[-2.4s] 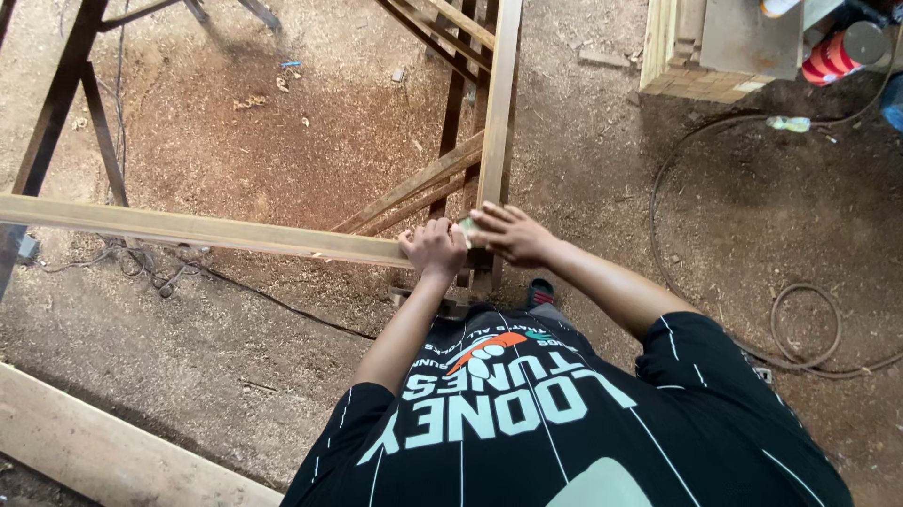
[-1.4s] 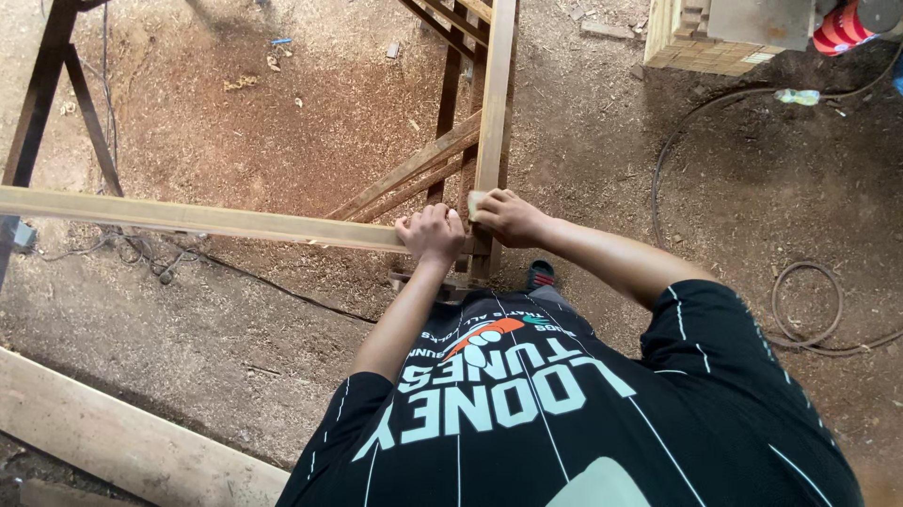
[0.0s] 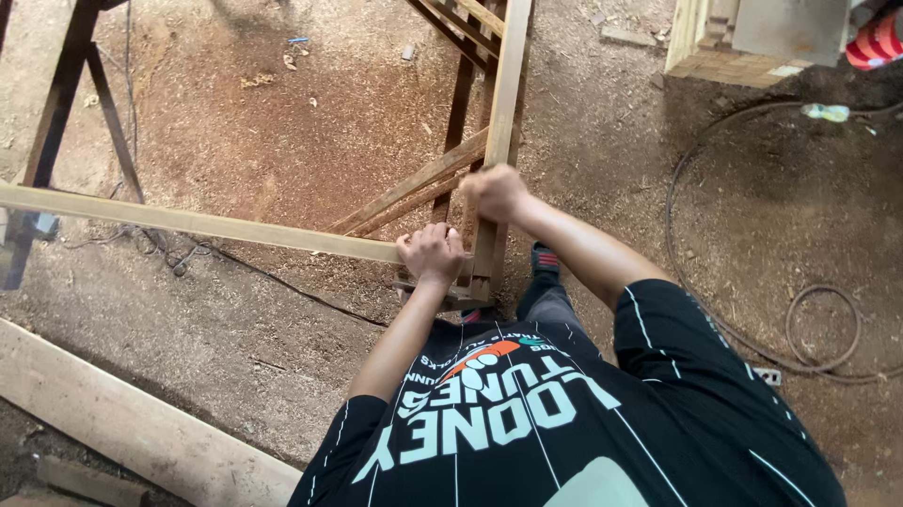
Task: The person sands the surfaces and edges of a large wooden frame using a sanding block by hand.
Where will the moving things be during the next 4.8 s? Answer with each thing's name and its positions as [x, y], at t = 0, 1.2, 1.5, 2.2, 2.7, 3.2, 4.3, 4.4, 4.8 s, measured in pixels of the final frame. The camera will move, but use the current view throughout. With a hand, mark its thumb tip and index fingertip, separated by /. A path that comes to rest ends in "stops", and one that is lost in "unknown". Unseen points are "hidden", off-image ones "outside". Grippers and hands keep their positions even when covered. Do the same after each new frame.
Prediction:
pale sanding block: [471, 183] [493, 116] [500, 134] [521, 101] [535, 107] [529, 111] [542, 89] [545, 83] [538, 93]
left hand: [450, 232]/[446, 237] [505, 187]/[487, 182] [507, 184]/[493, 192] [525, 195]/[512, 209] [539, 200]/[523, 215] [537, 198]/[528, 218] [545, 208]/[533, 224] [540, 209]/[532, 226] [521, 210]/[513, 222]
right hand: [465, 183]/[479, 197] [487, 123]/[502, 132] [498, 136]/[513, 146] [515, 118]/[526, 116] [529, 116]/[540, 125] [526, 119]/[539, 128] [541, 108]/[556, 103] [543, 91]/[559, 97] [547, 97]/[557, 96]

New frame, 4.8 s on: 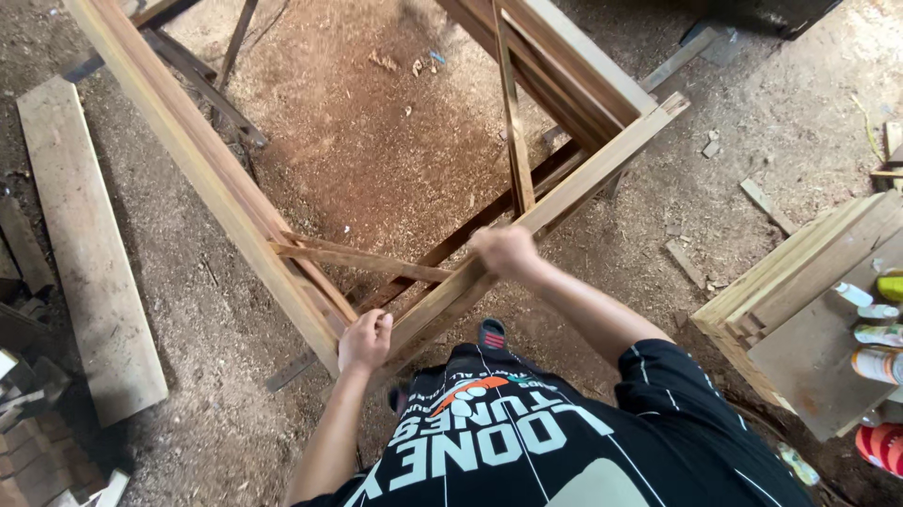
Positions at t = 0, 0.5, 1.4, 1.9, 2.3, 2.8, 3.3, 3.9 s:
pale sanding block: [480, 239] [478, 267] [510, 243] [455, 286] [454, 287] [439, 306] [432, 300] [441, 293]
left hand: [388, 316]/[384, 316] [384, 315]/[384, 319] [374, 323]/[375, 324] [374, 324]/[374, 325] [374, 327]/[375, 332] [372, 330]/[375, 338] [392, 339]/[375, 332] [396, 329]/[378, 328]
right hand: [483, 249]/[494, 254] [474, 300]/[475, 288] [503, 265]/[492, 252] [466, 311]/[447, 307] [453, 311]/[446, 311] [435, 322]/[431, 322] [430, 314]/[429, 316] [438, 301]/[438, 303]

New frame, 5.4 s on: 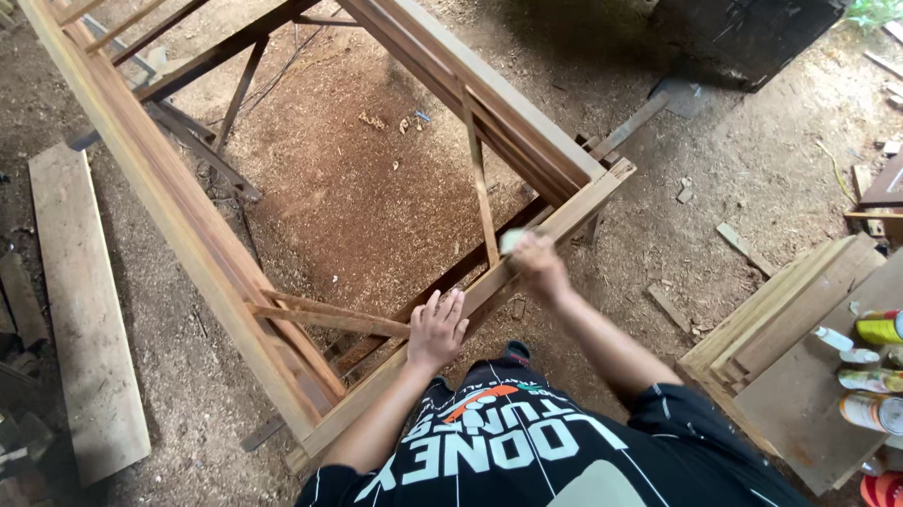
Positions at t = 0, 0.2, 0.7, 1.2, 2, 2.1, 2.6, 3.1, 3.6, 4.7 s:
pale sanding block: [518, 242] [489, 282] [524, 259] [552, 229] [578, 200] [606, 178] [576, 201] [555, 226] [553, 226] [503, 277]
left hand: [466, 322]/[459, 295] [468, 323]/[454, 295] [473, 321]/[454, 293] [467, 317]/[447, 289] [467, 320]/[443, 291] [467, 319]/[444, 290] [467, 320]/[443, 293] [464, 322]/[442, 300] [463, 322]/[440, 297] [452, 334]/[432, 305]
right hand: [514, 261]/[508, 259] [491, 295]/[485, 291] [524, 269]/[518, 268] [551, 243]/[553, 239] [581, 206]/[574, 203] [598, 188]/[592, 187] [571, 215]/[573, 210] [558, 236]/[555, 230] [553, 237]/[549, 235] [499, 285]/[494, 288]

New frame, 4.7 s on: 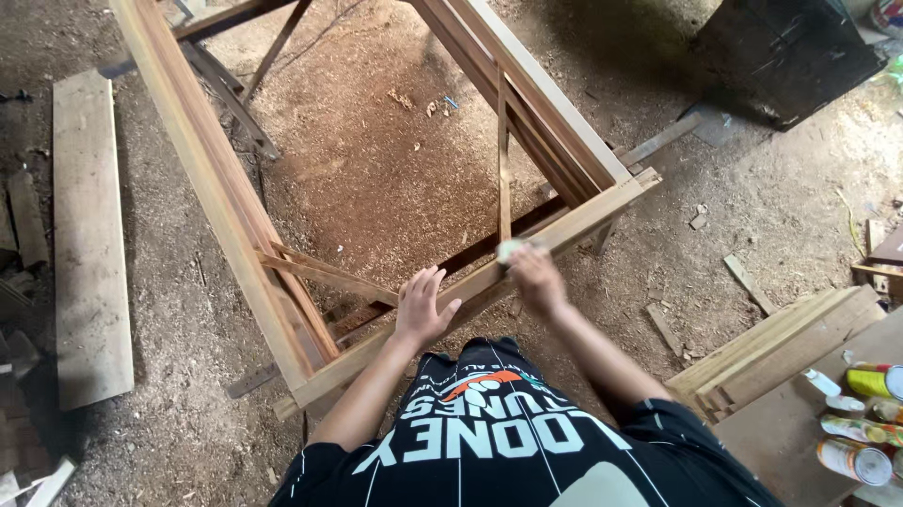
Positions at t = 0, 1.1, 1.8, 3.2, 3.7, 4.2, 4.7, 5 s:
pale sanding block: [515, 251] [485, 270] [455, 301] [583, 216] [597, 199] [608, 170] [604, 168] [590, 156]
left hand: [457, 301]/[441, 269] [448, 332]/[429, 285] [453, 331]/[433, 284] [486, 261]/[460, 254] [488, 254]/[465, 253] [490, 250]/[470, 255] [484, 250]/[473, 260] [476, 249]/[468, 259]
right hand: [510, 258]/[505, 261] [485, 289]/[482, 285] [462, 312]/[454, 305] [577, 239]/[576, 233] [595, 214]/[588, 216] [600, 187]/[595, 180] [595, 179]/[593, 173] [583, 171]/[584, 166]

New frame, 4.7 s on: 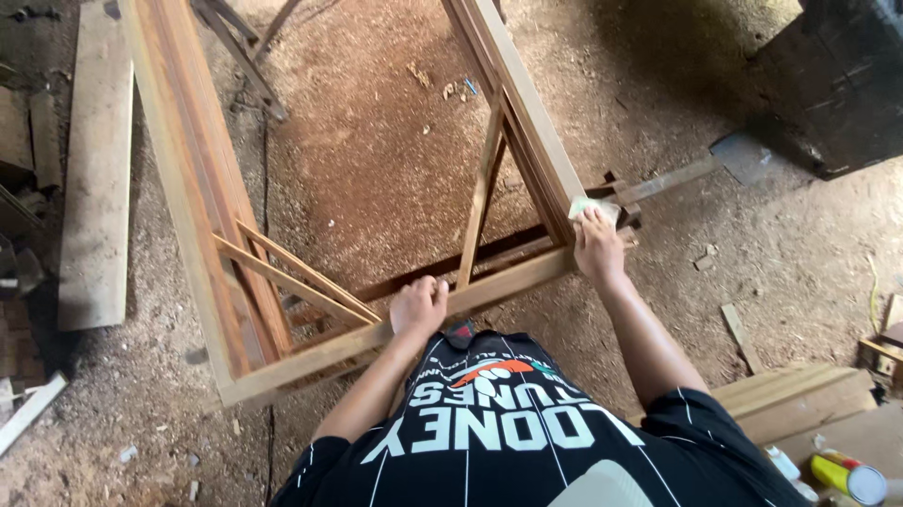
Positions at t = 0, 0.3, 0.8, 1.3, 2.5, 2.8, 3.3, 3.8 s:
pale sanding block: [591, 211] [579, 196] [562, 173] [570, 179] [573, 191] [585, 210] [578, 168] [577, 144]
left hand: [443, 282]/[433, 289] [435, 280]/[428, 287] [435, 289]/[427, 297] [446, 300]/[441, 312] [549, 271]/[536, 266] [552, 274]/[539, 271] [552, 260]/[541, 264] [564, 255]/[556, 263]
right hand: [578, 223]/[580, 214] [568, 211]/[571, 204] [553, 189]/[556, 187] [560, 198]/[560, 188] [573, 214]/[571, 210] [584, 230]/[582, 225] [573, 186]/[567, 177] [581, 168]/[575, 164]

